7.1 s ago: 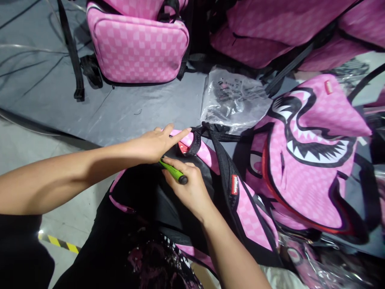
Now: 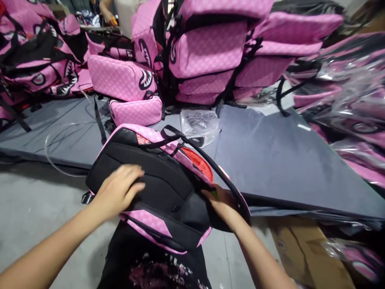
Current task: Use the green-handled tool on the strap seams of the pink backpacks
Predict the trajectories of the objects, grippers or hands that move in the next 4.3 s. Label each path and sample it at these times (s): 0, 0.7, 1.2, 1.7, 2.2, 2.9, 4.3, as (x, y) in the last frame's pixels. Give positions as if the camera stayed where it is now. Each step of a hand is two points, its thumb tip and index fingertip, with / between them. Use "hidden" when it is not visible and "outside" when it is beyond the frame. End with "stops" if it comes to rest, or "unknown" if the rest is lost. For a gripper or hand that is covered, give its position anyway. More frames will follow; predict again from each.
green-handled tool: hidden (232, 223) (221, 183) (217, 173) (213, 167) (206, 159) (210, 163)
pink shark backpack: (162, 189) (181, 197) (179, 189) (166, 180) (165, 176) (164, 176) (161, 175)
left hand: (141, 188)/(140, 185) (173, 172)/(163, 161) (190, 178)/(187, 171) (190, 177)/(187, 174) (190, 176)/(185, 176) (188, 176)/(186, 175) (191, 174)/(185, 172)

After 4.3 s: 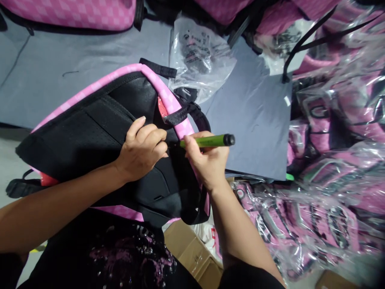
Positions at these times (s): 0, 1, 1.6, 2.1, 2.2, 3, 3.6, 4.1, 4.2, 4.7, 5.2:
green-handled tool: (208, 141) (202, 144) (175, 180) (144, 221) (141, 220) (152, 179) (148, 169) (145, 167) (150, 167) (148, 166) (151, 167)
pink shark backpack: (120, 149) (121, 152) (129, 163) (126, 184) (131, 191) (130, 189) (127, 184) (126, 180) (128, 180) stops
left hand: (170, 151)/(162, 148) (168, 150)/(162, 147) (142, 166)/(131, 156) (120, 153)/(147, 102) (121, 152)/(147, 104) (130, 144)/(152, 107) (127, 139)/(151, 106) (127, 135)/(150, 106) (127, 135)/(149, 106) (126, 136)/(150, 106) (124, 136)/(150, 106)
right hand: (183, 139)/(183, 145) (180, 138)/(182, 143) (157, 168)/(152, 155) (134, 194)/(113, 198) (131, 202)/(108, 208) (136, 178)/(132, 164) (136, 169)/(125, 159) (138, 168)/(124, 161) (138, 168)/(124, 160) (138, 167)/(127, 158) (139, 167)/(129, 157)

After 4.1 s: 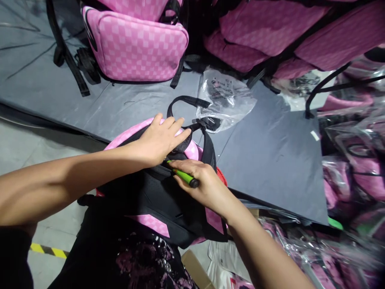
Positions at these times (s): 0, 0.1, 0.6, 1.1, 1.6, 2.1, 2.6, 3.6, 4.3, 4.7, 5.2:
green-handled tool: (184, 176) (188, 177) (186, 176) (188, 177) (184, 177) (179, 175) (178, 178) (156, 167) (163, 170) (161, 165) (165, 165)
pink shark backpack: (162, 186) (164, 186) (163, 186) (164, 184) (163, 184) (164, 185) (168, 191) (171, 195) (164, 189) stops
left hand: (168, 149)/(189, 130) (168, 149)/(188, 130) (166, 149)/(189, 130) (165, 150)/(189, 129) (166, 149)/(188, 130) (168, 147)/(188, 130) (143, 155)/(172, 114) (141, 143)/(169, 116) (141, 137)/(168, 117) stops
right hand: (178, 176)/(167, 169) (177, 176)/(166, 168) (177, 176)/(168, 167) (177, 176)/(169, 167) (174, 175)/(169, 167) (173, 173)/(168, 165) (172, 174)/(167, 167) (151, 165)/(147, 156) (154, 166)/(149, 157) stops

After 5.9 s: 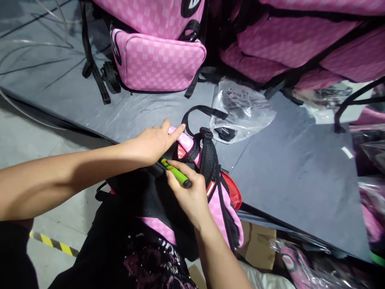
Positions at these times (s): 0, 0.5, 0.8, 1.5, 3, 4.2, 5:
green-handled tool: (177, 173) (176, 173) (178, 175) (260, 184) (168, 166) (166, 148) (156, 146)
pink shark backpack: (174, 195) (175, 194) (177, 197) (171, 193) (168, 207) (156, 163) (159, 195)
left hand: (154, 144)/(182, 126) (154, 145)/(182, 126) (155, 144)/(182, 126) (154, 144)/(179, 126) (145, 166)/(142, 142) (150, 168)/(146, 138) (146, 165)/(142, 140)
right hand: (168, 172)/(164, 163) (168, 173)/(164, 164) (167, 172)/(164, 164) (231, 161)/(219, 153) (172, 170)/(165, 168) (158, 152)/(153, 154) (154, 149)/(153, 150)

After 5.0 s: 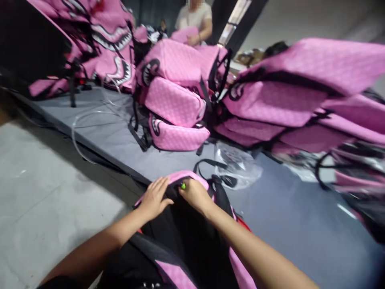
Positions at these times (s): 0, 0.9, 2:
green-handled tool: (183, 186) (181, 200) hidden
pink shark backpack: (186, 233) (200, 229) (199, 226)
right hand: (181, 188)/(179, 189) (180, 199)/(179, 197) (181, 195)/(179, 196)

